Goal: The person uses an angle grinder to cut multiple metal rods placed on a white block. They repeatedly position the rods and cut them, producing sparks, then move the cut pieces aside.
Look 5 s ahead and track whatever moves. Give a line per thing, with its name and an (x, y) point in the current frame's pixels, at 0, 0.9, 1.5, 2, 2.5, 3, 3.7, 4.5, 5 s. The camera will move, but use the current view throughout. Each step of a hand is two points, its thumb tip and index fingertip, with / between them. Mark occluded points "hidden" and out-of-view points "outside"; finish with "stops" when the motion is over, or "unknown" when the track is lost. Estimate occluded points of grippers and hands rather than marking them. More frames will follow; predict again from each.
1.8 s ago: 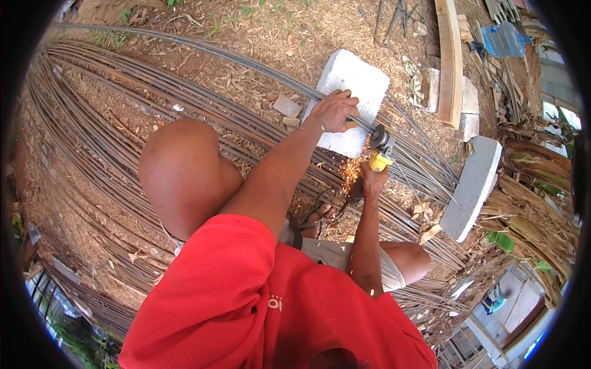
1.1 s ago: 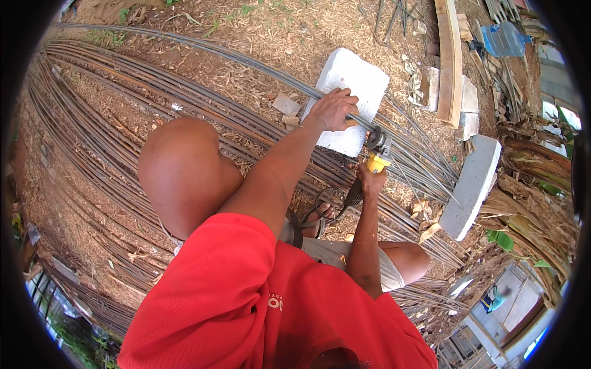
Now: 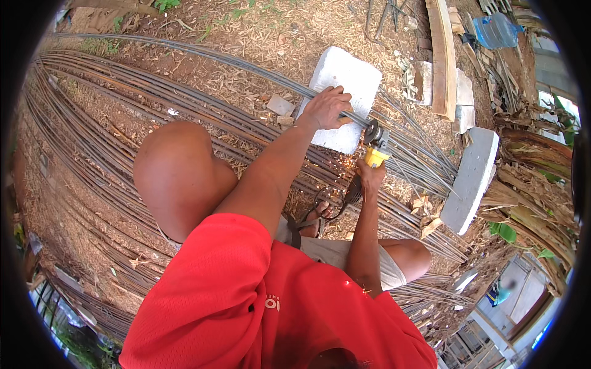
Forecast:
yellow and grey angle grinder: (375, 156) (375, 156) (376, 157) (373, 160) (372, 160) (369, 168) (430, 200) (454, 255) (456, 259)
bundle of long grey metal rods: (293, 86) (294, 87) (294, 89) (293, 88) (293, 88) (294, 88) (291, 88) (254, 73) (284, 84)
left hand: (349, 122)/(347, 112) (348, 122)/(344, 110) (347, 124)/(343, 111) (347, 123)/(343, 110) (346, 123)/(343, 110) (346, 122)/(344, 109) (336, 125)/(344, 106) (271, 95)/(266, 71) (381, 147)/(382, 135)
right hand: (359, 158)/(368, 155) (359, 157)/(370, 154) (359, 160)/(368, 156) (358, 163)/(368, 159) (357, 163)/(366, 158) (355, 169)/(364, 166) (432, 192)/(429, 190) (467, 254)/(466, 248) (466, 258)/(463, 253)

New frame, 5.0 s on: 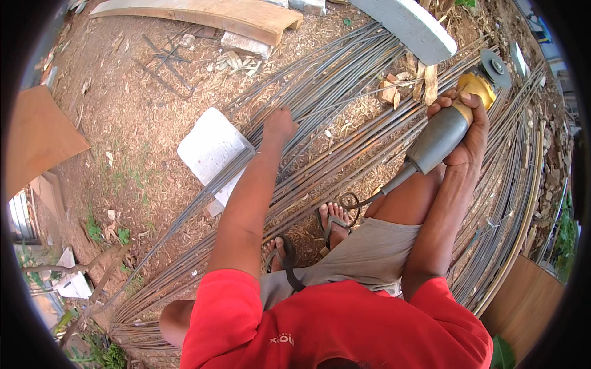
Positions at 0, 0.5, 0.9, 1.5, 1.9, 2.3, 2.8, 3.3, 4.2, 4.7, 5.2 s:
yellow and grey angle grinder: (457, 113) (447, 105) (442, 105) (440, 102) (437, 99) (448, 100) (477, 133) (461, 113) (474, 125) (479, 120) (452, 104)
bundle of long grey metal rods: (196, 203) (196, 203) (196, 203) (196, 203) (196, 203) (192, 207) (194, 211) (221, 174) (201, 185) (218, 168) (210, 176)
short thin metal rod: (356, 98) (337, 70) (345, 86) (338, 63) (334, 60) stops
left hand: (295, 122)/(285, 113) (272, 87)/(270, 79) (300, 100)/(285, 94) (278, 84)/(264, 73) (215, 168)/(196, 155) (202, 212)/(188, 208) (201, 213)/(192, 213) (303, 107)/(278, 120) (273, 120)/(260, 138) (302, 95)/(286, 104) (297, 99)/(283, 97)
right hand: (465, 95)/(456, 92) (451, 86)/(440, 86) (446, 85)/(432, 83) (443, 81)/(433, 80) (445, 79)/(435, 74) (454, 82)/(444, 81) (483, 117)/(475, 114) (466, 95)/(460, 94) (479, 108)/(471, 106) (483, 104)/(477, 103) (451, 86)/(445, 86)

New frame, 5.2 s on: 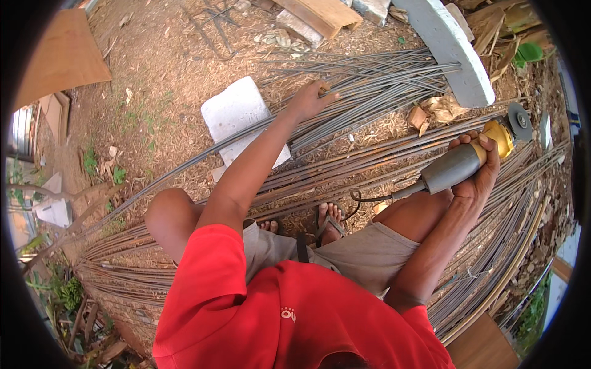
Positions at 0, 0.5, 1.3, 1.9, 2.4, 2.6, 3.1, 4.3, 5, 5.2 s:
yellow and grey angle grinder: (477, 151) (367, 125) (319, 142) (317, 141) (324, 133) (325, 130) (324, 127) (327, 129) (324, 132) (323, 132)
bundle of long grey metal rods: (226, 142) (179, 166) (166, 172) (166, 172) (154, 190) (152, 196) (156, 191) stops
left hand: (334, 96)/(321, 90) (227, 150)/(208, 149) (230, 149)/(215, 154) (231, 149)/(214, 153) (231, 148)/(216, 155) (232, 149)/(217, 154) (233, 147)/(219, 147) (232, 148)/(218, 149) (230, 147)/(218, 153) (231, 147)/(216, 154)
right hand: (481, 136)/(476, 134) (351, 134)/(355, 125) (309, 154)/(316, 141) (307, 154)/(314, 142) (314, 146)/(320, 135) (315, 142)/(321, 131) (315, 141)/(320, 129) (317, 142)/(322, 131) (312, 146)/(318, 133) (312, 146)/(318, 134)

